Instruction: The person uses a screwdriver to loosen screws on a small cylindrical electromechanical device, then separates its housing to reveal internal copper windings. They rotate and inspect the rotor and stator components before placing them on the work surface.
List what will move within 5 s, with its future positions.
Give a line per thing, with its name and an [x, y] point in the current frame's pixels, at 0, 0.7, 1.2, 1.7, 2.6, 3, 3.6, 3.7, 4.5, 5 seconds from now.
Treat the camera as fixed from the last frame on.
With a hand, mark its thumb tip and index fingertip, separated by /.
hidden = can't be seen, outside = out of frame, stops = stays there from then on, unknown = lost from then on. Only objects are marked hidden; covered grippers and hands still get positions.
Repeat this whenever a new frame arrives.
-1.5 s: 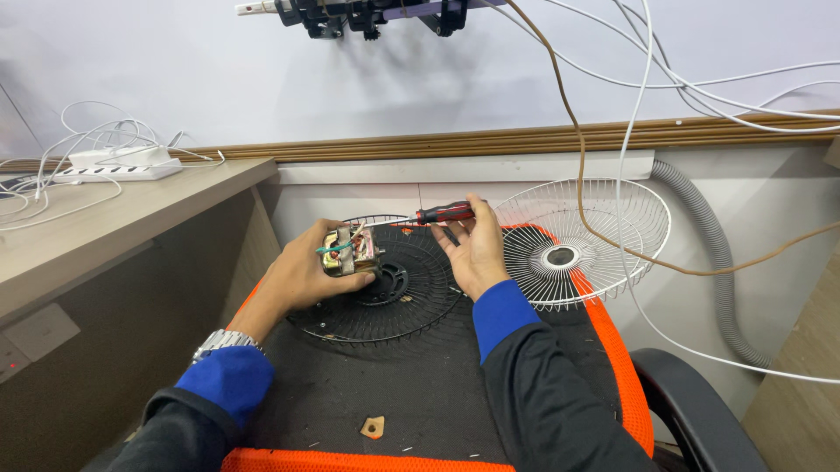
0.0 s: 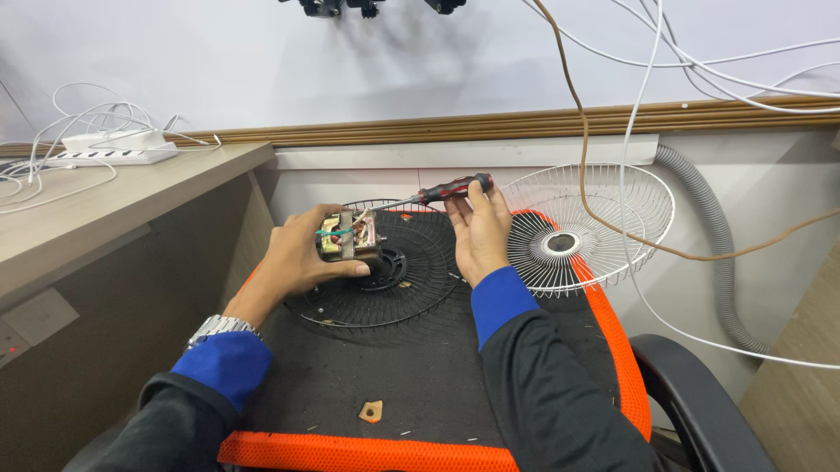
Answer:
left hand: [366, 272]/[343, 211] [366, 271]/[341, 212] [367, 269]/[325, 209] [367, 268]/[317, 209] [366, 266]/[324, 207] [365, 265]/[330, 208] stops
right hand: [475, 183]/[472, 180] [471, 188]/[469, 190] [475, 182]/[469, 191] [472, 183]/[471, 182] [473, 184]/[472, 180] [474, 185]/[475, 182] [465, 186]/[478, 177] [463, 182]/[478, 173] [384, 271]/[400, 228] [365, 274]/[377, 210]

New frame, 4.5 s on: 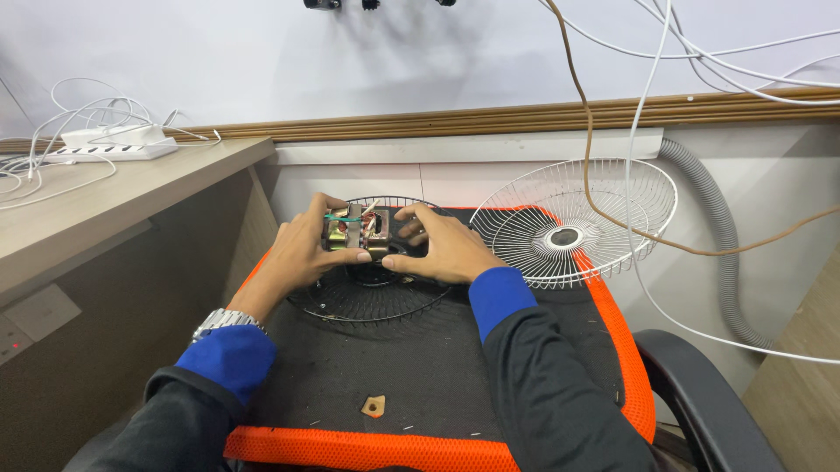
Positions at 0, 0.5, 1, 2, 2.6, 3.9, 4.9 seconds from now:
stator with copper windings: [356, 228] [354, 230] [351, 224] [358, 231] [365, 233] [369, 234] [374, 230]
brass perforated motor end cap: [377, 232] [382, 236] [390, 237] [394, 241] [395, 240] hidden hidden
left hand: [370, 257]/[340, 208] [368, 263]/[338, 206] [367, 239]/[347, 200] [374, 260]/[348, 194] [365, 264]/[348, 198] stops
right hand: [387, 267]/[404, 224] [368, 270]/[380, 206] [383, 268]/[400, 215] [377, 279]/[389, 207] [381, 272]/[394, 215] [356, 280]/[372, 222] [367, 266]/[374, 200]

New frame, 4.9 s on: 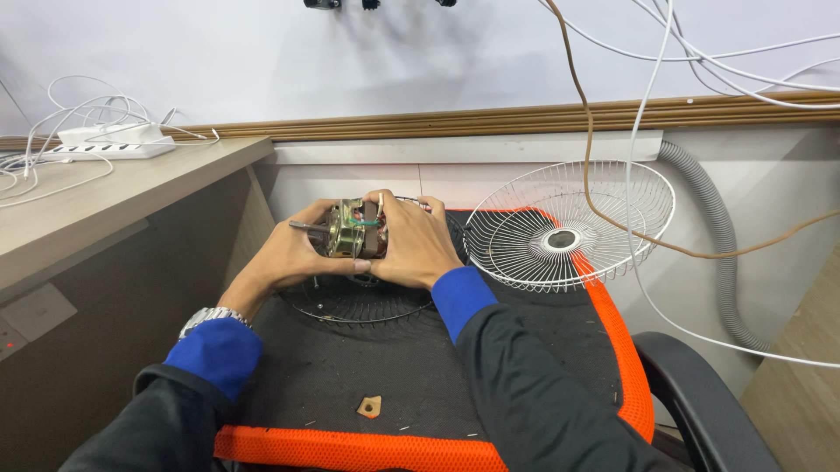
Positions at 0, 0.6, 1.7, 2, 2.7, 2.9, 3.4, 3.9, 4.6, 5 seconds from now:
stator with copper windings: [371, 229] [383, 217] [411, 190] [405, 191] [406, 195] [396, 201] [386, 202] [379, 192] [375, 189] [380, 184]
brass motor housing with rotor shaft: [343, 228] [329, 217] [324, 224] [331, 251] [305, 250] stops
left hand: [362, 268]/[346, 209] [352, 243]/[327, 203] [353, 236]/[314, 191] [351, 233]/[319, 183] [336, 215]/[350, 206] [348, 215]/[329, 181] [400, 224]/[382, 177] [363, 183]/[357, 173] [395, 209]/[357, 182] [360, 191]/[360, 187]
right hand: [364, 266]/[371, 199] [369, 250]/[387, 188] [394, 189]/[418, 189] [406, 181]/[414, 202] [409, 180]/[411, 211] [397, 189]/[410, 214] [402, 185]/[413, 205] [407, 182]/[392, 200] [409, 193]/[402, 177] [370, 226]/[394, 163]

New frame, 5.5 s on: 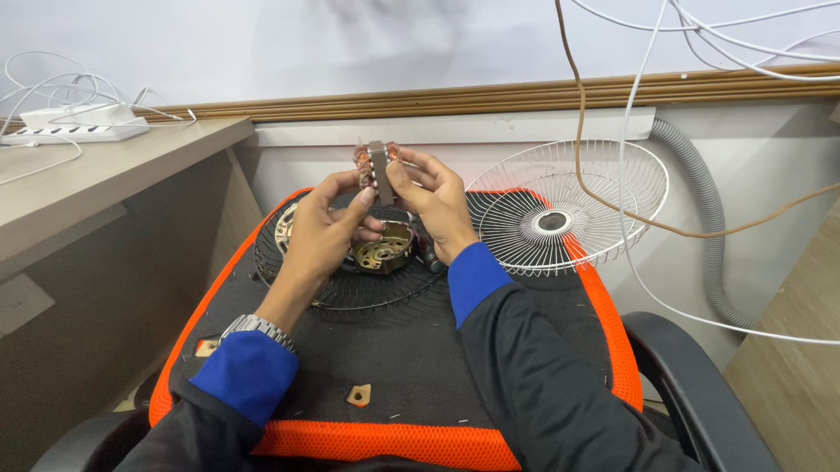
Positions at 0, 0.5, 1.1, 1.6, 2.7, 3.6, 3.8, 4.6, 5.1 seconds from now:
stator with copper windings: [379, 173] [369, 181] [364, 179] [389, 176] [401, 164] [372, 186] [368, 188] [379, 169] [370, 181]
brass perforated motor end cap: [382, 248] [382, 248] [382, 248] [382, 248] [372, 210] [360, 212] [359, 215] [366, 200] [355, 208]
left hand: [369, 194]/[367, 177] [363, 189]/[360, 184] [353, 184]/[353, 179] [369, 191]/[363, 166] [405, 229]/[339, 164] [385, 216]/[323, 155] [390, 219]/[323, 158] [400, 220]/[324, 151] [388, 219]/[345, 181]
right hand: [392, 169]/[395, 154] [380, 178]/[382, 189] [375, 181]/[387, 179] [370, 208]/[399, 158] [386, 178]/[406, 154] [362, 203]/[379, 164] [367, 204]/[375, 161] [376, 174]/[398, 142] [364, 195]/[383, 149]

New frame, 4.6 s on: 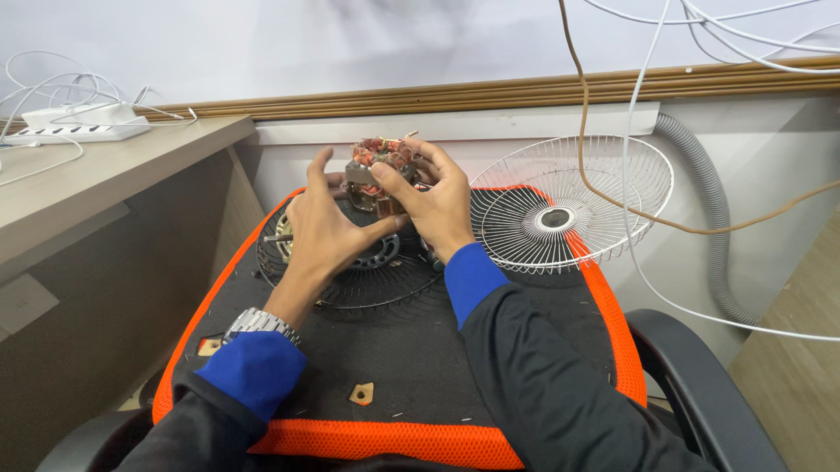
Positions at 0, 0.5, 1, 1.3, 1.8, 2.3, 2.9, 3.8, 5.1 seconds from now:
stator with copper windings: [382, 167] [373, 179] [367, 181] [373, 172] [362, 174] [359, 174] [364, 172] [354, 171] [267, 159]
brass motor housing with rotor shaft: [285, 237] [285, 237] [285, 237] [285, 237] [285, 237] [285, 237] [285, 237] [285, 237] [332, 239]
brass perforated motor end cap: [369, 198] [357, 206] [355, 208] [357, 204] [348, 205] [345, 203] [349, 204] [341, 202] [263, 190]
left hand: [403, 218]/[327, 149] [390, 217]/[347, 179] [384, 219]/[346, 175] [388, 212]/[356, 196] [377, 210]/[343, 186] [367, 206]/[338, 189] [380, 203]/[343, 185] [386, 201]/[338, 184] [303, 174]/[274, 176]
right hand: [379, 172]/[401, 140] [366, 193]/[385, 147] [363, 203]/[379, 183] [362, 190]/[383, 182] [344, 191]/[374, 178] [348, 200]/[377, 144] [357, 195]/[383, 144] [357, 207]/[390, 138] [320, 283]/[316, 204]

